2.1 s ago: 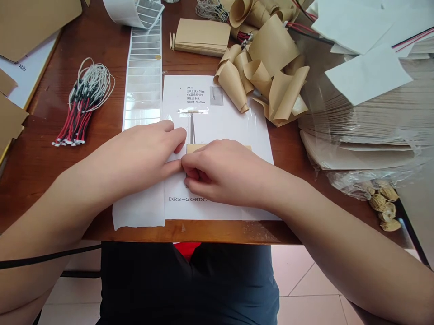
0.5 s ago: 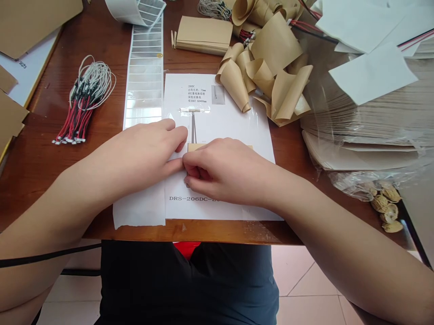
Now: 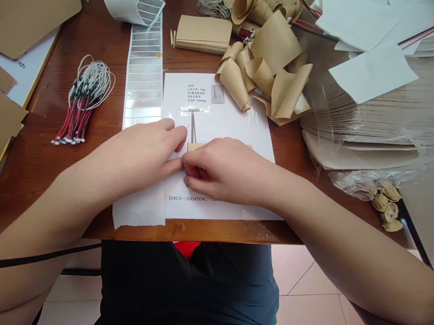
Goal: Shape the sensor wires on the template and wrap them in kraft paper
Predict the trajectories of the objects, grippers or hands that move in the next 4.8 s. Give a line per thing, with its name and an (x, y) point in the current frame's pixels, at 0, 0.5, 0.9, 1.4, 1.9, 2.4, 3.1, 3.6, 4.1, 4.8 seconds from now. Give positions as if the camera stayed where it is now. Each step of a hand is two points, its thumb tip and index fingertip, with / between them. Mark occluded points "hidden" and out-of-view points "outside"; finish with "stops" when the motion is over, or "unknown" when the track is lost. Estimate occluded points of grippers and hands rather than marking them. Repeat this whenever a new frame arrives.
left hand: (181, 157)/(172, 154) (182, 156)/(172, 155) (181, 156)/(172, 154) (181, 156)/(172, 154) (181, 156)/(173, 154) (183, 162)/(172, 155) stops
right hand: (193, 175)/(203, 180) (194, 176)/(204, 181) (194, 176)/(204, 181) (194, 176)/(204, 182) (194, 175)/(203, 182) (196, 160)/(206, 166) (198, 181)/(203, 183) (199, 182)/(202, 183) (197, 183)/(202, 184) (199, 179)/(202, 180)

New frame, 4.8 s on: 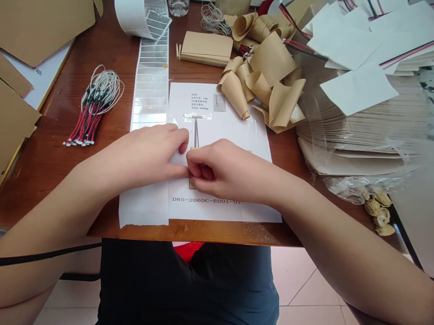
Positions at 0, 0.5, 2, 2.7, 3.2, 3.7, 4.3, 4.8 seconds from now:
right hand: (201, 181)/(205, 182) (196, 184)/(201, 187) (201, 183)/(202, 190) (203, 179)/(202, 187) (208, 177)/(210, 183) (198, 181)/(200, 184) stops

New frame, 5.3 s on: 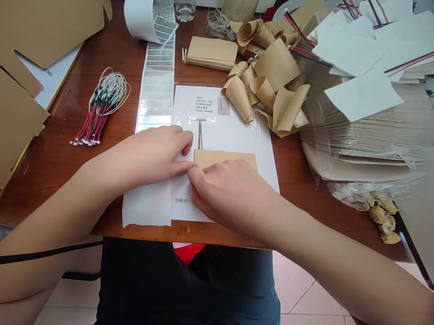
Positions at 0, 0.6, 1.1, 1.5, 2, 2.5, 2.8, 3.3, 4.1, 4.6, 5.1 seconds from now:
right hand: (204, 183)/(203, 189) (203, 184)/(203, 189) (201, 181)/(201, 185) (202, 183)/(201, 187) (199, 185)/(199, 186) (199, 184)/(200, 188) (199, 184)/(198, 186) (204, 174)/(202, 179) (199, 182)/(199, 187) stops

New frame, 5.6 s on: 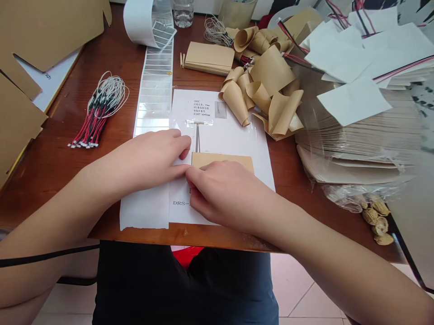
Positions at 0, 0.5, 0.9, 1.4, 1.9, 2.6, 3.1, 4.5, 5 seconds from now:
left hand: (186, 165)/(177, 162) (186, 165)/(177, 162) (190, 166)/(177, 162) (187, 165)/(177, 162) (190, 165)/(177, 162) (190, 162)/(177, 161) (191, 164)/(177, 161) (193, 177)/(183, 163) (192, 175)/(183, 163)
right hand: (197, 189)/(199, 191) (198, 186)/(200, 192) (209, 174)/(210, 179) (199, 188)/(199, 191) (202, 188)/(196, 193) (210, 175)/(210, 181) (212, 178)/(214, 181) (205, 185)/(209, 187) (202, 187)/(206, 187)

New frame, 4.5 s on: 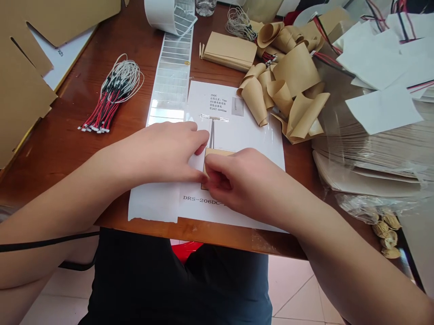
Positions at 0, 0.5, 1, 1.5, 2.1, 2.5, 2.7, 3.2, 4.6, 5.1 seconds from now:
right hand: (217, 181)/(224, 183) (214, 183)/(220, 183) (216, 182)/(219, 183) (210, 186)/(214, 185) stops

